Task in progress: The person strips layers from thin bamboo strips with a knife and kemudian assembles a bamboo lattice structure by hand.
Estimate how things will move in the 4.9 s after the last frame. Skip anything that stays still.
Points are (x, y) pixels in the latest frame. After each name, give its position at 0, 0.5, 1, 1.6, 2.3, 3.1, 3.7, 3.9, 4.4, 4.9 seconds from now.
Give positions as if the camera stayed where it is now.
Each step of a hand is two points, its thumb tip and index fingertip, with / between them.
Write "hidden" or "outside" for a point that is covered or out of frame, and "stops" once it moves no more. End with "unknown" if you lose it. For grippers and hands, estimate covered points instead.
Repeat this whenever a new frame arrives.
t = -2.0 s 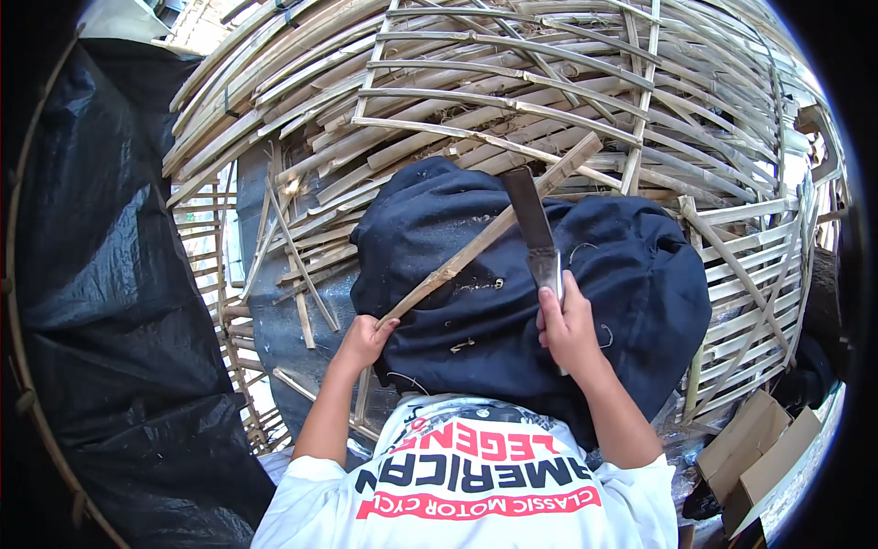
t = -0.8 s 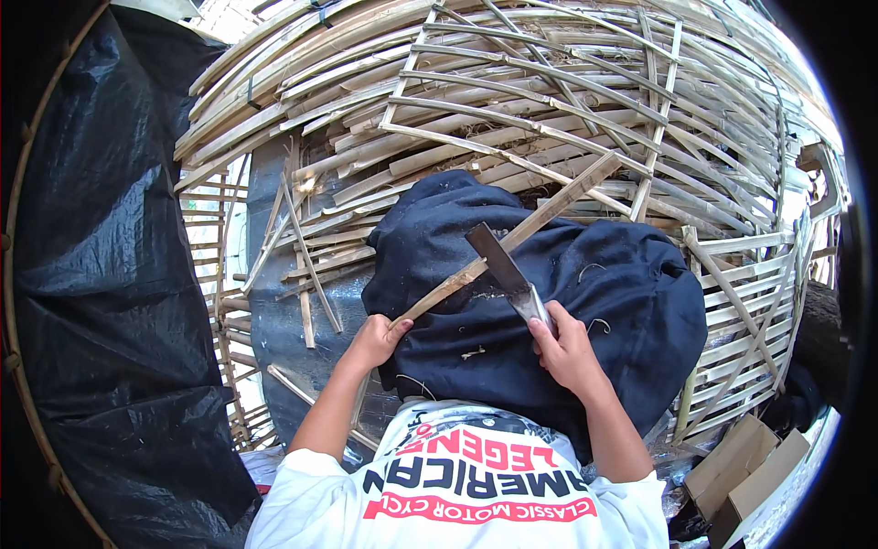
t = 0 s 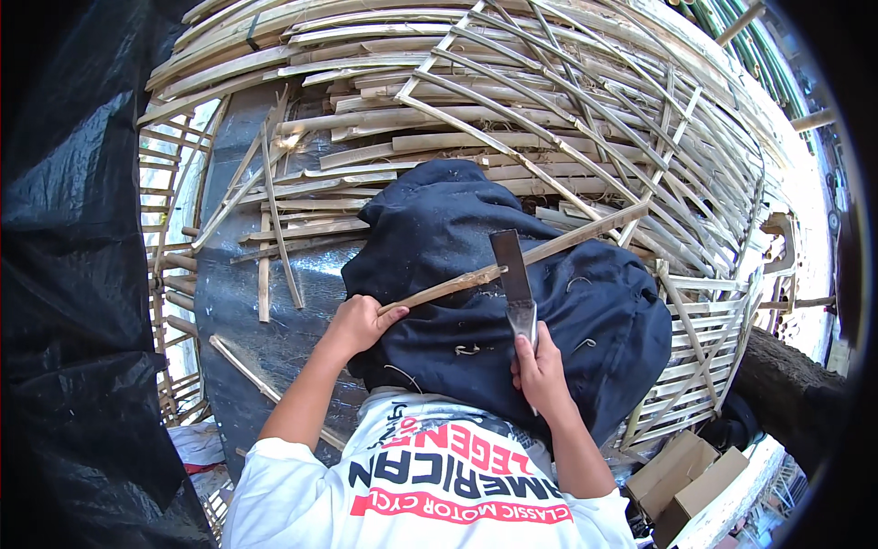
metal-handled knife: (520, 305) (541, 294) (533, 297) (520, 306) (507, 302) (546, 258) (532, 269) (533, 275) (534, 270) (635, 202)
bamboo strip with a node: (521, 259) (520, 265) (517, 265) (518, 266) (504, 261) (491, 246) (480, 241) (485, 233) (485, 241) (491, 235)
left hand: (410, 310)/(373, 326) (411, 312)/(373, 326) (405, 312)/(366, 330) (406, 316)/(371, 332) (405, 311)/(367, 328) (402, 308)/(360, 329) (397, 307)/(356, 326) (393, 310)/(353, 328) (396, 311)/(364, 330) (400, 310)/(369, 328)
right hand: (520, 337)/(517, 340) (540, 324)/(527, 329) (540, 326)/(547, 326) (526, 331)/(530, 332) (513, 330)/(516, 328) (544, 288)/(550, 294) (532, 298)/(540, 296) (535, 301)/(549, 296) (559, 285)/(574, 272) (636, 229)/(643, 237)

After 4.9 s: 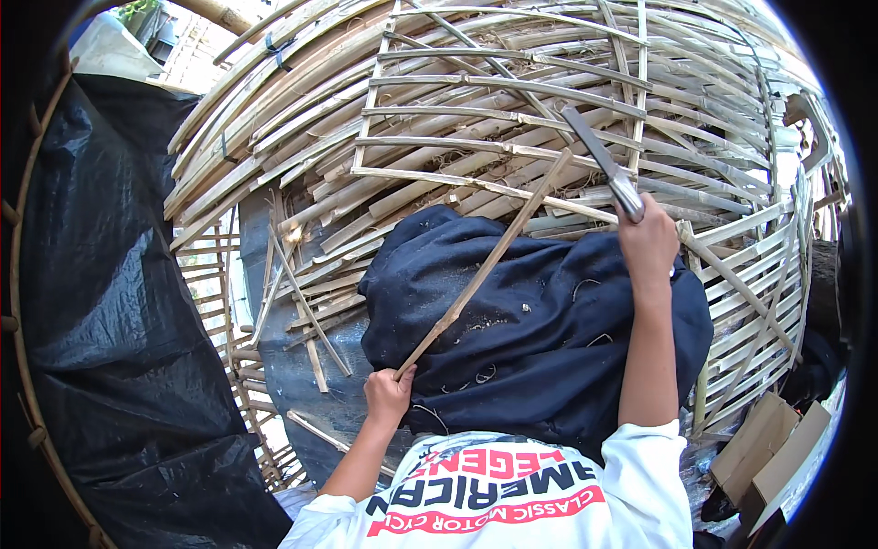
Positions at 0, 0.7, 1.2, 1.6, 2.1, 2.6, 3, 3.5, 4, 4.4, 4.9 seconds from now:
metal-handled knife: (613, 176) (506, 287) (541, 291) (523, 258) (627, 237) (650, 166) (543, 241) (627, 177) (623, 189) (586, 213) (585, 221)
bamboo strip with a node: (487, 265) (492, 268) (492, 267) (480, 256) (478, 252) (460, 235) (446, 235) (457, 240) (458, 250) (462, 255) (458, 266)
left hand: (417, 365)/(400, 384) (411, 362)/(388, 385) (403, 360)/(387, 385) (404, 355)/(390, 386) (400, 354)/(391, 383) (396, 339)/(385, 371) (387, 340)/(380, 370) (399, 347)/(388, 376) (403, 354)/(385, 379) (403, 353)/(380, 374) (402, 353)/(380, 372)
right hand: (624, 206)/(637, 211) (518, 310)/(552, 289) (537, 321)/(563, 300) (537, 270)/(569, 242) (616, 260)/(624, 263) (647, 186)/(648, 205) (551, 267)/(573, 246) (622, 192)/(620, 212) (608, 212)/(598, 228) (588, 244)/(583, 240) (589, 255)/(585, 248)

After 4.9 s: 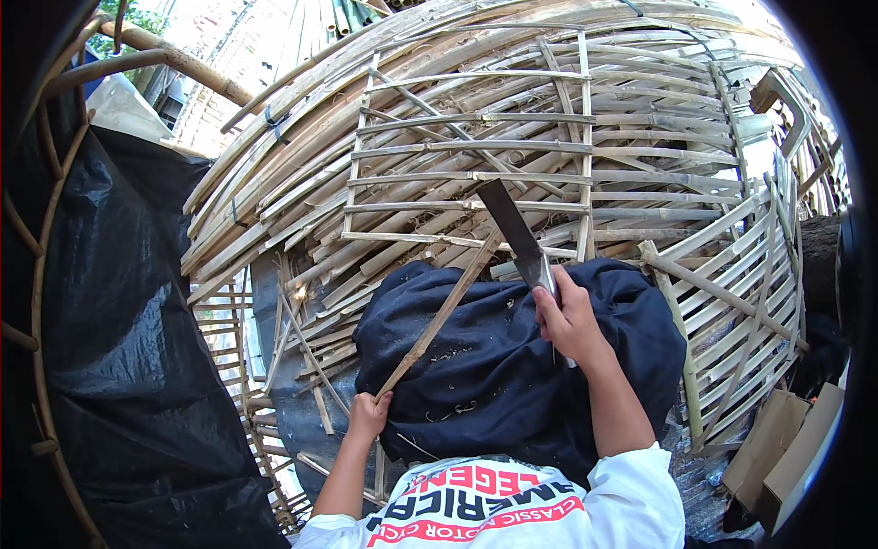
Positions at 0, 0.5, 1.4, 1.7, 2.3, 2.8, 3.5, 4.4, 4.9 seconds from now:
metal-handled knife: (531, 259) (543, 248) (540, 254) (545, 252) (542, 254) (560, 261) (506, 308) (508, 312) (508, 324)
bamboo strip with a node: (443, 313) (451, 305) (451, 305) (452, 303) (450, 306) (456, 310) (460, 307) (459, 315) (467, 316)
right hand: (536, 289)/(535, 283) (546, 280)/(543, 286) (543, 284)/(538, 293) (547, 282)/(542, 293) (546, 284)/(539, 291) (571, 288)/(560, 293) (520, 335)/(524, 343) (516, 331)/(521, 343) (517, 341)/(520, 352)

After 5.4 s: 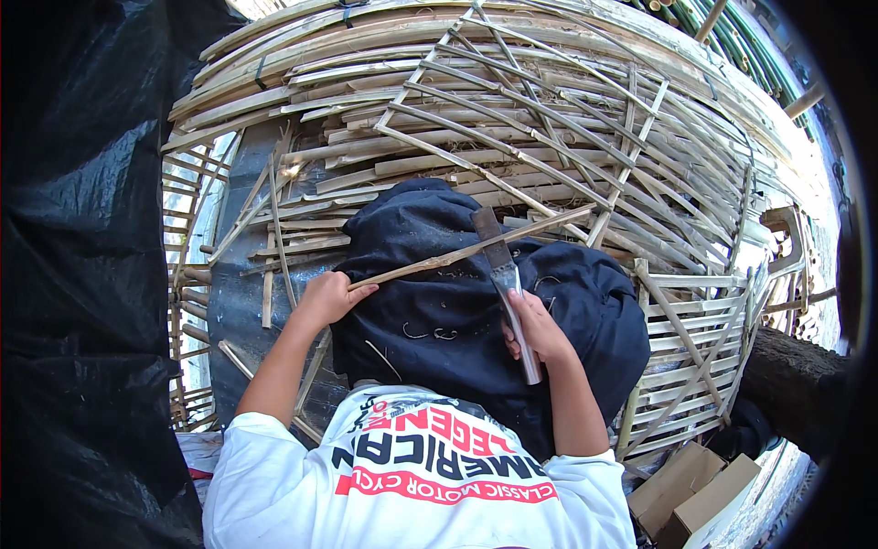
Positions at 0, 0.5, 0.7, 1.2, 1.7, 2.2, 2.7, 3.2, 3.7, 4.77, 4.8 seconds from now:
metal-handled knife: (503, 273) (496, 276) (494, 275) (486, 277) (480, 281) (476, 284) (473, 281) (474, 280) (472, 278) (537, 284) (546, 280)
thin bamboo sliver: hidden hidden hidden hidden (543, 228) (553, 224) (543, 260) (549, 268) (553, 228) (559, 269) (562, 270)
left hand: (378, 289)/(339, 300) (379, 290)/(341, 302) (379, 289)/(343, 301) (381, 290)/(344, 301) (381, 289)/(346, 299) (388, 287)/(351, 300) (389, 287)/(351, 301) stops
right hand: (510, 290)/(504, 309) (504, 292)/(497, 316) (496, 291)/(496, 311) (491, 295)/(490, 322) (488, 290)/(482, 325) (480, 295)/(481, 329) (477, 294)/(478, 327) (476, 292)/(477, 325) (472, 291)/(473, 324) (502, 334)/(515, 329) (509, 328)/(523, 322)

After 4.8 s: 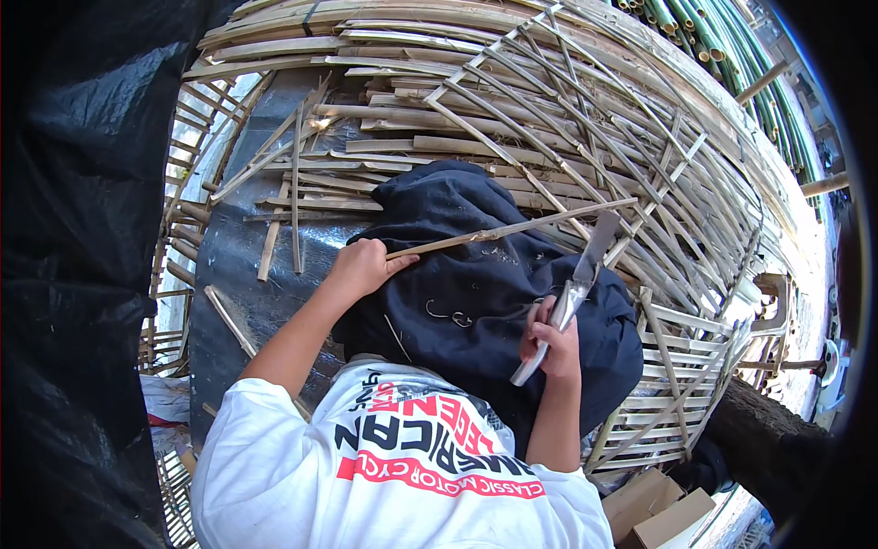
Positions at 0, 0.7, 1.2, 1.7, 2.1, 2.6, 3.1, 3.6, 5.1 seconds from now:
metal-handled knife: (576, 288) (691, 361) (631, 267) (715, 227) (635, 99) (581, 266) (510, 210) (632, 203) (529, 227)
bamboo strip with a node: (509, 231) (513, 221) (513, 216) (518, 225) (504, 223) (510, 181) (504, 193) (513, 201) (499, 208)
thin bamboo sliver: (586, 283) (637, 322) (653, 298) (672, 267) (444, 224) (399, 201) stops
left hand: (420, 261)/(376, 270) (413, 257)/(370, 267) (411, 256)/(365, 267) (418, 257)/(374, 268) (422, 251)/(375, 266) (409, 232)/(372, 258) (410, 242)/(375, 271) (417, 246)/(384, 263) (417, 247)/(382, 268)
right hand: (534, 327)/(545, 323) (662, 349)/(679, 342) (619, 295)/(627, 289) (684, 238)/(693, 236) (583, 143)/(583, 126) (552, 291)/(555, 295) (518, 237)/(532, 221) (624, 226)/(631, 224) (538, 244)/(545, 234)

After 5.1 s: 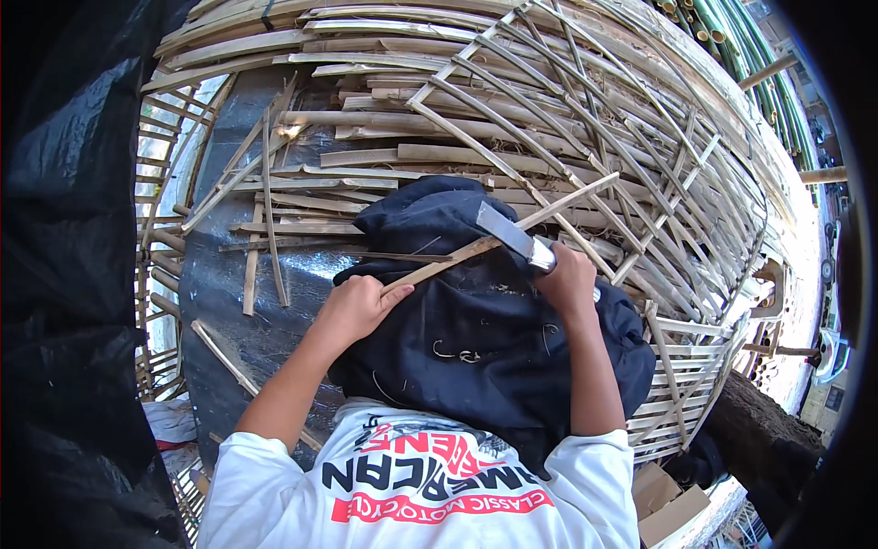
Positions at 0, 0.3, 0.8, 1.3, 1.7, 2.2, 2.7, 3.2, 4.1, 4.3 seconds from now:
metal-handled knife: (532, 248) (583, 213) (706, 342) (659, 340) (565, 331) (572, 317) (570, 301) (600, 301) (596, 310) (549, 326)
bamboo strip with a node: (501, 236) (506, 222) (527, 200) (466, 131) (461, 283) (488, 258) (499, 290) stops
left hand: (412, 289)/(374, 308) (418, 278)/(382, 305) (407, 272)/(394, 306) (343, 257)/(357, 296) (375, 372)/(350, 378) (366, 335)/(345, 355) (389, 327)/(355, 340) stops
right hand: (543, 268)/(550, 257) (592, 237)/(597, 232) (689, 342)/(687, 360) (641, 342)/(647, 360) (544, 356)/(559, 364) (566, 339)/(564, 337) (571, 318)/(554, 326) (605, 315)/(585, 327) (594, 324)/(577, 329) (556, 339)/(545, 348)

